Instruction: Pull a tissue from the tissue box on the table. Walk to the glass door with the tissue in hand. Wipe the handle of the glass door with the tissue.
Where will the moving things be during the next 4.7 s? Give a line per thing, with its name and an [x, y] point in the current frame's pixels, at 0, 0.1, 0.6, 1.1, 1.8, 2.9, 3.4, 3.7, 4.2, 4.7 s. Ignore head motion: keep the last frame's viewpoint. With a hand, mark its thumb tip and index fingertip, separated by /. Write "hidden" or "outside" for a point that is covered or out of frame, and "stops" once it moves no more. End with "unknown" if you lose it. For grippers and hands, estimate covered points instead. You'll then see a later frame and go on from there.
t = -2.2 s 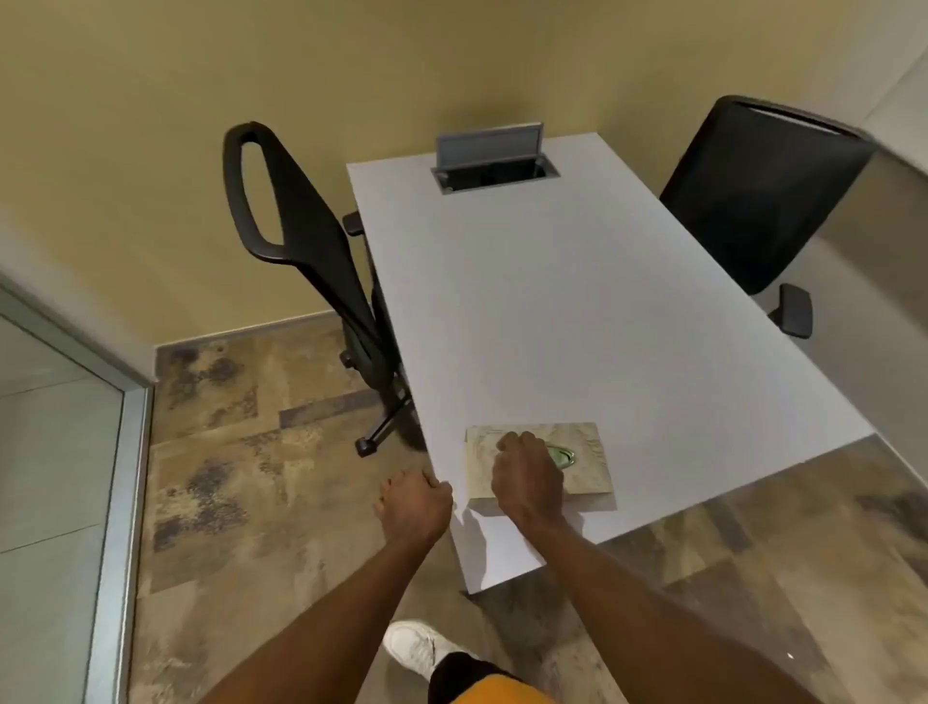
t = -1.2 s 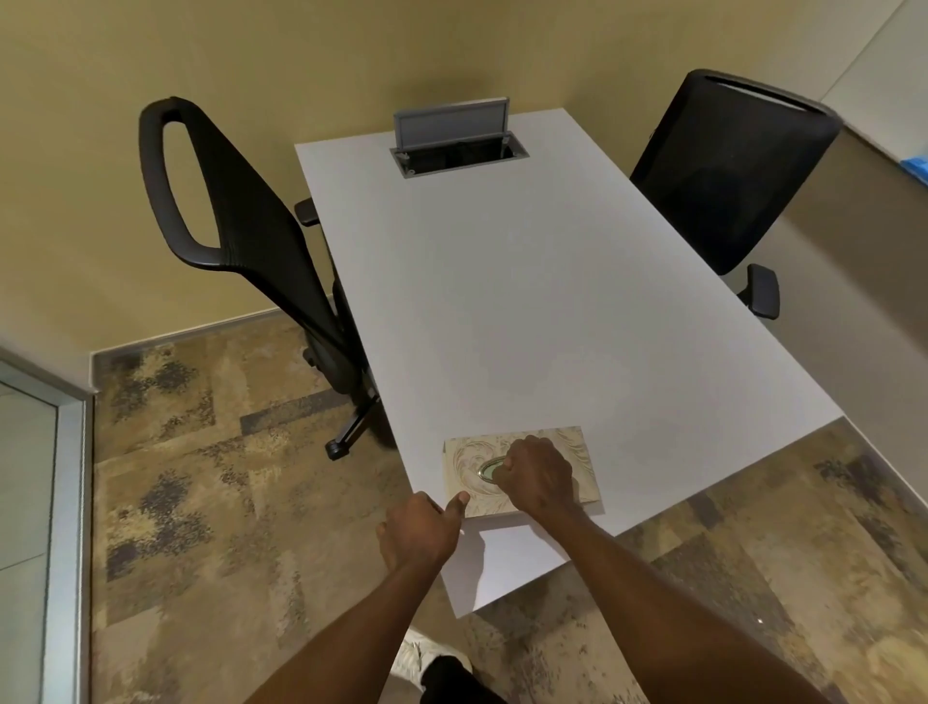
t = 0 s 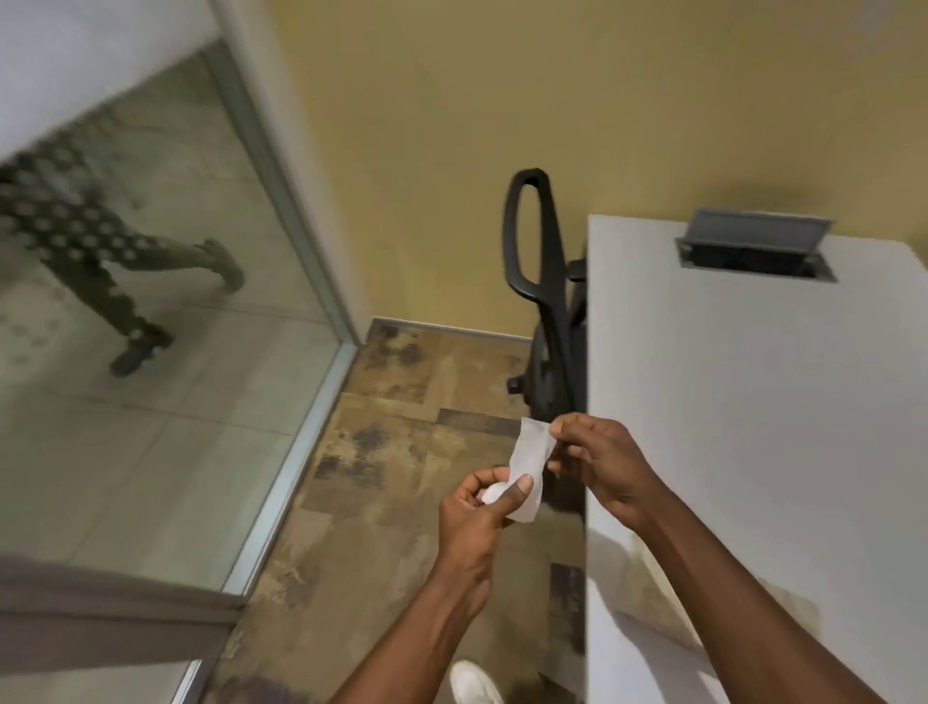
white tissue: [525, 467] [490, 472] [322, 528] outside outside outside outside outside outside outside
left hand: [535, 485]/[514, 479] [497, 482]/[479, 477] [308, 528]/[314, 536] outside outside unknown
right hand: [553, 429]/[543, 441] [513, 432]/[507, 443] [316, 496]/[318, 495] [40, 657]/[12, 625] outside outside outside outside outside outside

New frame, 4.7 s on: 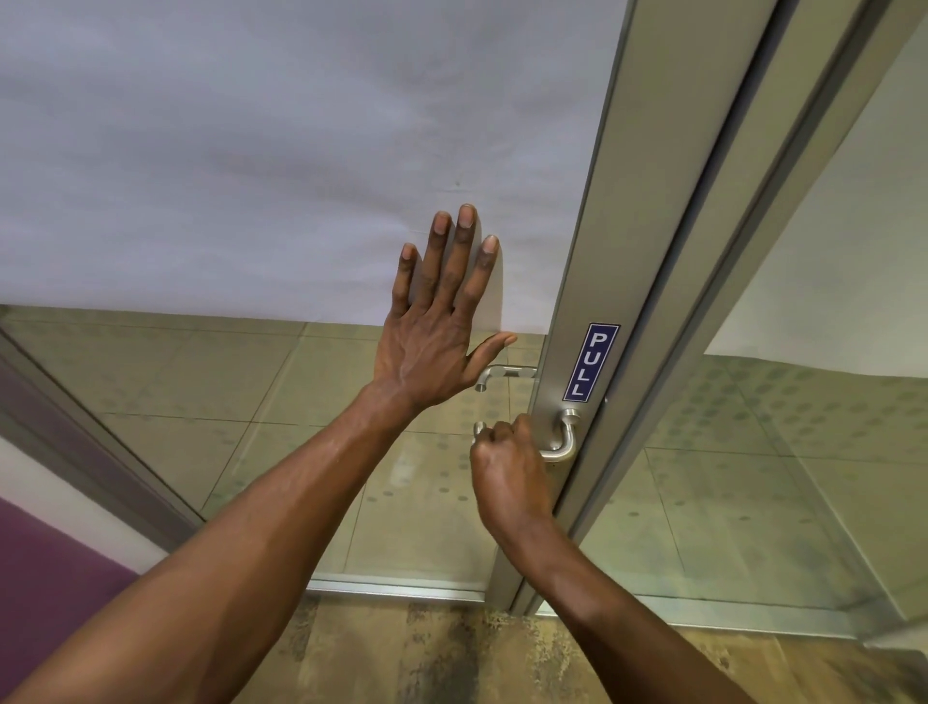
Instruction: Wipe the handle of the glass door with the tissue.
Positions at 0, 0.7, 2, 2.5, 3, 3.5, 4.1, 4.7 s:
white tissue: [495, 441] [464, 416] [534, 510] [545, 502] [572, 480] [569, 439] [561, 435] hidden
left hand: [508, 324]/[476, 237] [509, 326]/[480, 236] [528, 497]/[521, 507] [542, 492]/[532, 493] [538, 459]/[513, 453] [487, 360]/[430, 289] [491, 369]/[431, 284] [489, 371]/[434, 284]
right hand: [508, 463]/[491, 451] [469, 417]/[459, 422] [563, 466]/[539, 494] [568, 509]/[595, 484] [564, 490]/[574, 463] [603, 469]/[575, 427] [578, 448]/[566, 430] [536, 462]/[530, 462]

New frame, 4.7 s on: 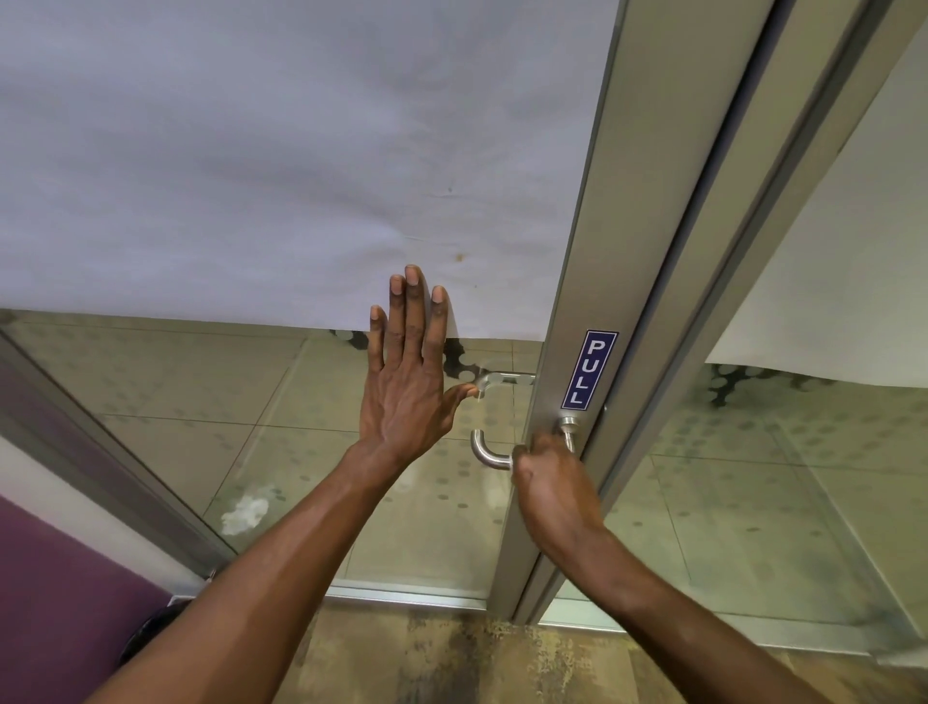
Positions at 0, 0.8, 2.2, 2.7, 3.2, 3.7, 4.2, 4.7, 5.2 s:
white tissue: hidden hidden [522, 458] [574, 445] [558, 425] [582, 430] [550, 432] [565, 444] [570, 443]
right hand: [532, 471]/[527, 471] [495, 464]/[483, 457] [525, 477]/[524, 465] [570, 448]/[578, 441] [558, 458]/[557, 432] [579, 432]/[589, 432] [553, 458]/[541, 445] [581, 442]/[580, 440] [589, 496]/[572, 440]

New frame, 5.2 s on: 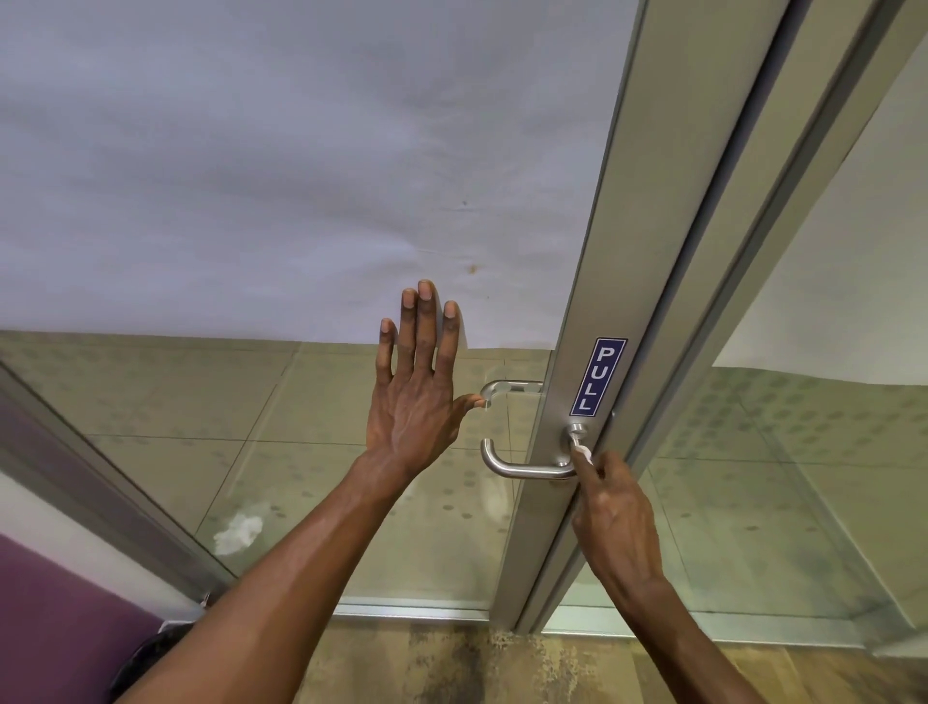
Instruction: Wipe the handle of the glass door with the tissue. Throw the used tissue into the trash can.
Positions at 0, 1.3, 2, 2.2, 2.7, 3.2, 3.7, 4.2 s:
white tissue: [580, 450] hidden [276, 573] [239, 575] [109, 647] outside outside outside
left hand: [488, 391]/[439, 302] [329, 467]/[349, 382] [261, 548]/[260, 556] [221, 556]/[231, 575] [111, 645]/[102, 650] outside outside outside
right hand: [601, 502]/[582, 446] [500, 463]/[495, 461] [284, 565]/[293, 559] [239, 564]/[259, 557] [119, 617]/[119, 632] outside outside outside

